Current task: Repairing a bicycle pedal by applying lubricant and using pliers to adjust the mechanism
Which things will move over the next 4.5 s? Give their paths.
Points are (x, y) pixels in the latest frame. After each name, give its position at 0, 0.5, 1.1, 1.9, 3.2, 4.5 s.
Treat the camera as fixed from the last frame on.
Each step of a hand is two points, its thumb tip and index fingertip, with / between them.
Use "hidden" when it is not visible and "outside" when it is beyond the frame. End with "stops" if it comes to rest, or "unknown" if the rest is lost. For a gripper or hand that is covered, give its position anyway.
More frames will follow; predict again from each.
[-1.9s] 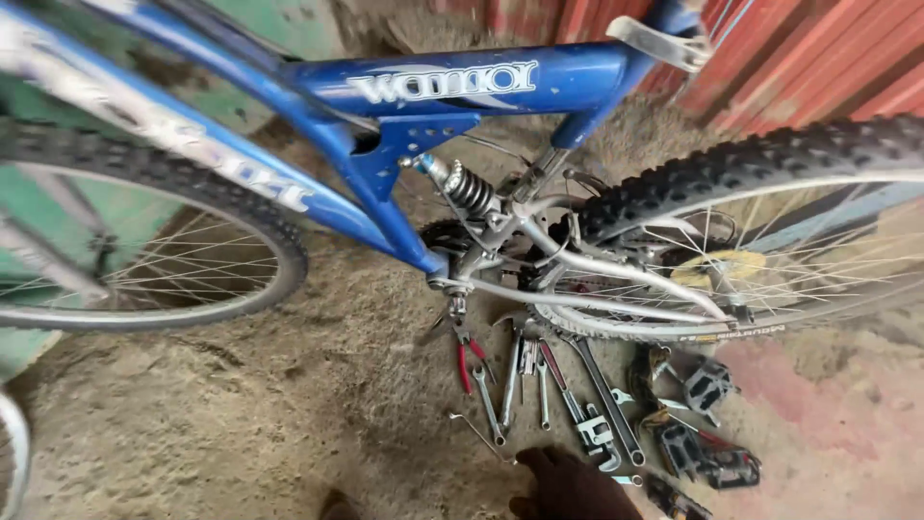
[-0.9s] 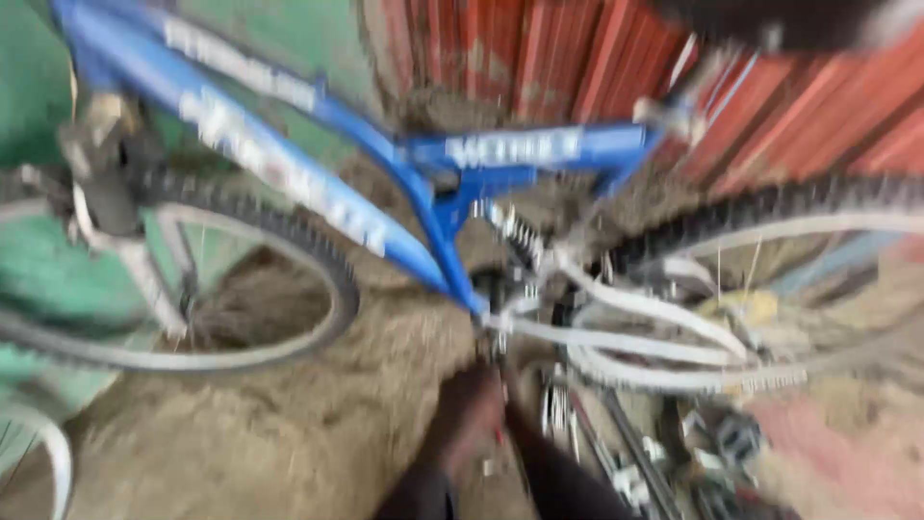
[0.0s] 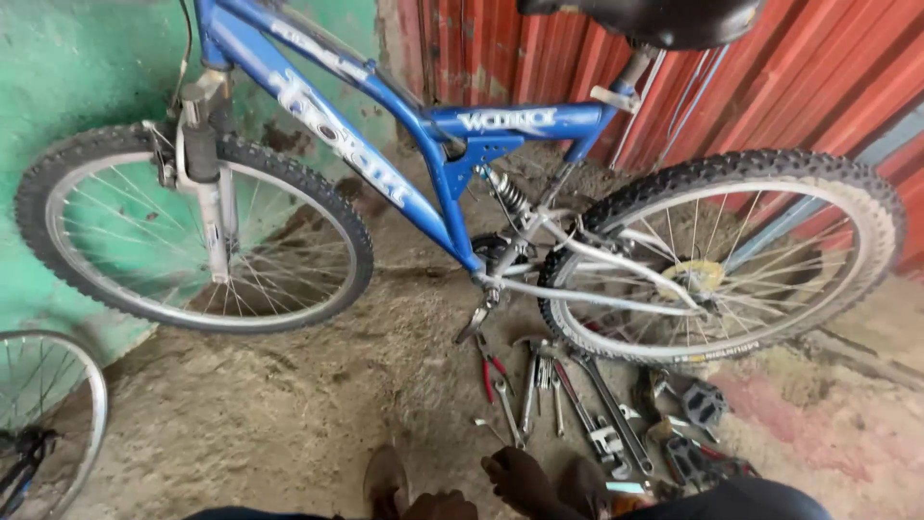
metal crank arm: (475, 319) (489, 313) (526, 307) (512, 310) (487, 320) (512, 305)
left hand: (485, 501)/(474, 503) (466, 295)/(450, 282) (454, 253)/(444, 245) (424, 239)/(420, 230) (455, 253)/(448, 251) (522, 351)/(531, 298)
right hand: (485, 452)/(494, 467) (484, 305)/(489, 321) (511, 315)/(506, 326) (501, 347)/(495, 353) (486, 368)/(500, 348) (532, 328)/(550, 310)

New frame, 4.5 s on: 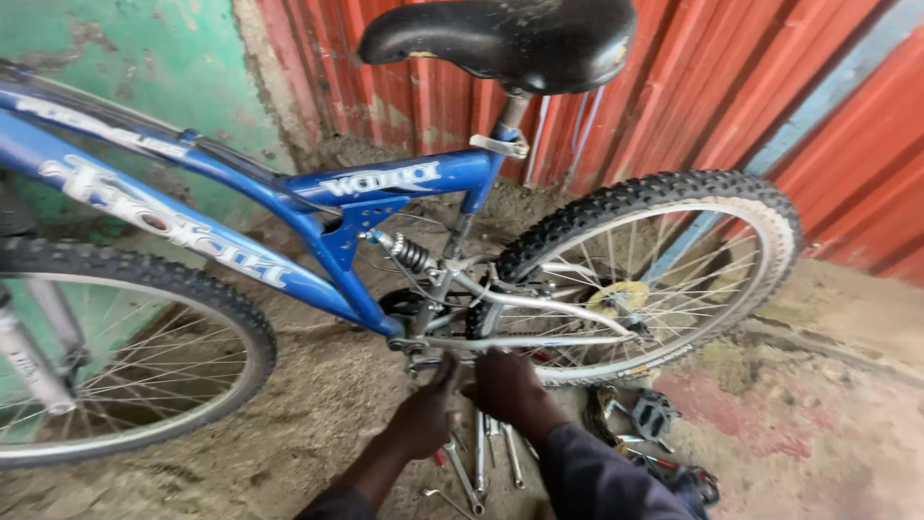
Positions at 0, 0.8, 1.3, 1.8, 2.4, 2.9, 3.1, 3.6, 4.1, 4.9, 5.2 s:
metal crank arm: (436, 364) (415, 384) (419, 381) (420, 387) (421, 387) (427, 395) (425, 392) (430, 376) (434, 388) stops
left hand: (454, 415)/(456, 353) (431, 379)/(437, 372) (430, 377)/(428, 377) (427, 375)/(432, 398) (428, 381)/(429, 387) (439, 397)/(432, 399) (440, 397)/(433, 398) (453, 371)/(436, 364) (528, 286)/(494, 282) (474, 302)/(473, 298) (467, 306)/(463, 290)
right hand: (462, 387)/(478, 361) (502, 358)/(505, 316) (561, 292)/(545, 292) (529, 293)/(522, 303) (560, 284)/(549, 291) (541, 286)/(539, 277) (539, 283)/(535, 279) (544, 269)/(544, 279) (522, 274)/(539, 276) (492, 299)/(499, 286) (491, 289)/(500, 286)

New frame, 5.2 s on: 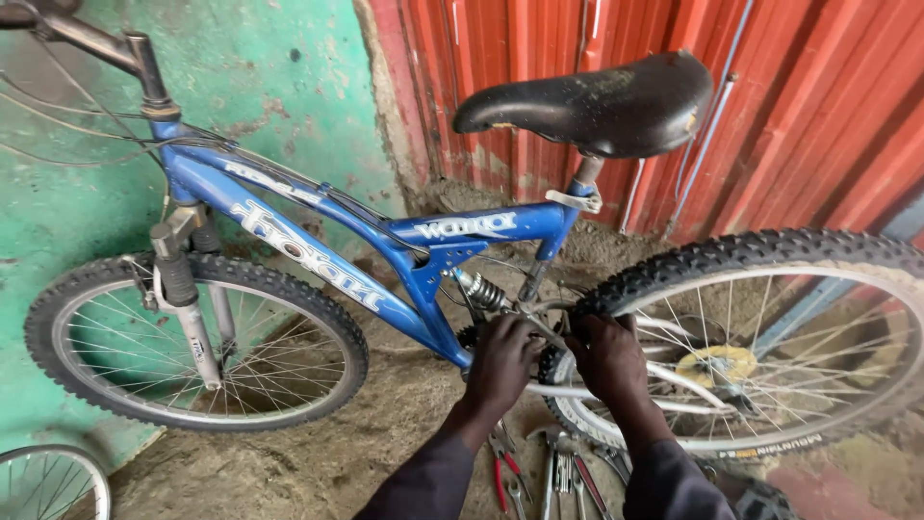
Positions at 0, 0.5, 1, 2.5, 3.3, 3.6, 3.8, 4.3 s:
metal crank arm: (497, 425) (497, 425) (497, 425) (439, 406) (446, 401) stops
left hand: (534, 349)/(531, 334) (501, 302)/(502, 312) (503, 282)/(505, 297) (477, 404)/(464, 405) (439, 406)/(432, 407) (440, 384)/(439, 405) (432, 388)/(429, 397) (437, 403)/(427, 405)

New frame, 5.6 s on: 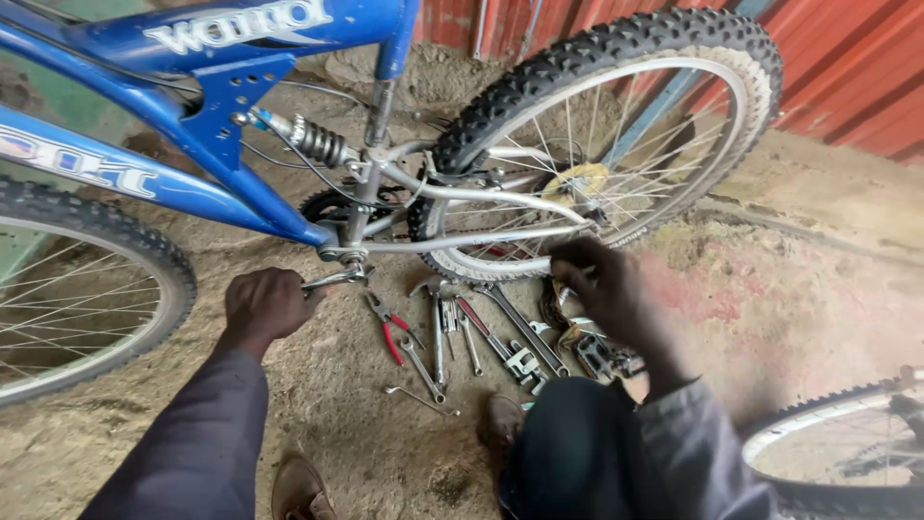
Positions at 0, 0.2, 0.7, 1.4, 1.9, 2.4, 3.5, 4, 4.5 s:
metal crank arm: (315, 285) (315, 285) (281, 288) stops
orange lubricant bottle: hidden (563, 422) (563, 422) (613, 419) (649, 424) (649, 424) hidden hidden hidden
tied pair of black pedals with orange reflectors: (603, 355) (603, 355) (603, 355) (603, 355) (603, 355) (613, 353) (356, 267) (326, 287) (361, 306)
left hand: (329, 288)/(296, 300) (342, 290)/(308, 295) (437, 337)/(429, 328) (407, 370)/(389, 348) (400, 380)/(385, 355) (383, 402)/(378, 375) (348, 320)/(336, 284) (259, 274)/(302, 275) (278, 260)/(307, 302)
right hand: (544, 276)/(547, 261) (527, 353)/(534, 338) (502, 396)/(503, 397) (611, 430)/(630, 404) (633, 424)/(638, 423) (562, 370)/(570, 364) (384, 233)/(355, 233) (325, 332)/(337, 278) (405, 281)/(404, 275)

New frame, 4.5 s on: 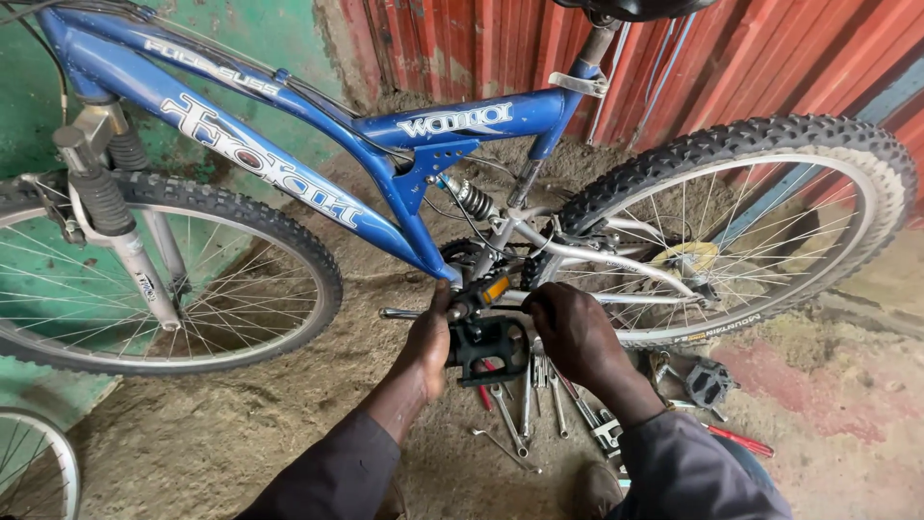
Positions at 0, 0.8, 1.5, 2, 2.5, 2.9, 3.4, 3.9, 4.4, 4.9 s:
tied pair of black pedals with orange reflectors: (485, 332) (481, 330) (448, 321) (465, 342) (452, 318) (485, 378) (502, 362) (492, 384) (494, 363) (473, 379)
left hand: (438, 281)/(451, 318) (439, 275)/(479, 319) (402, 270)/(430, 312) (427, 289)/(448, 328) (402, 278)/(432, 314) (477, 333)/(449, 345) (496, 349)/(495, 332) (492, 335)/(496, 339) (494, 331)/(489, 331) (489, 318)/(494, 332)
right hand: (535, 311)/(532, 307) (483, 328)/(490, 316) (515, 298)/(512, 312) (470, 357)/(484, 356) (470, 350)/(482, 336) (501, 346)/(507, 349) (522, 306)/(519, 330) (520, 327)/(503, 293) (525, 306)/(518, 323) (472, 348)/(480, 304)

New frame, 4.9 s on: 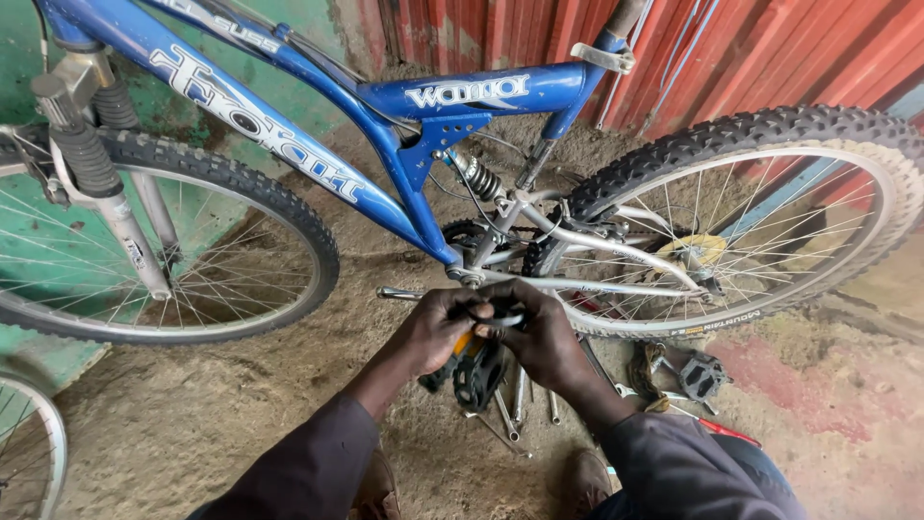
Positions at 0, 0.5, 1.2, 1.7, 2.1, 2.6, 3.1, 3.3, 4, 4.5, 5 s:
tied pair of black pedals with orange reflectors: (469, 364) (455, 338) (443, 336) (450, 334) (503, 326) (513, 362) (515, 352) (507, 337) (526, 359) (510, 338) (507, 339)
left hand: (488, 303)/(493, 317) (433, 272)/(436, 297) (403, 258)/(410, 277) (421, 281)/(424, 288) (472, 345)/(486, 324) (493, 306)/(508, 297) (496, 323)/(502, 315) (469, 300)/(477, 283) (476, 319)/(493, 297) (524, 338)/(525, 320) (450, 330)/(485, 292)
right hand: (470, 332)/(480, 288) (523, 298)/(518, 279) (505, 333)/(499, 324) (509, 325)/(500, 311) (527, 305)/(513, 296) (495, 363)/(517, 290) (518, 389)/(561, 280) (544, 416)/(540, 278) (503, 418)/(571, 302) (485, 390)/(533, 272) (489, 401)/(531, 294)

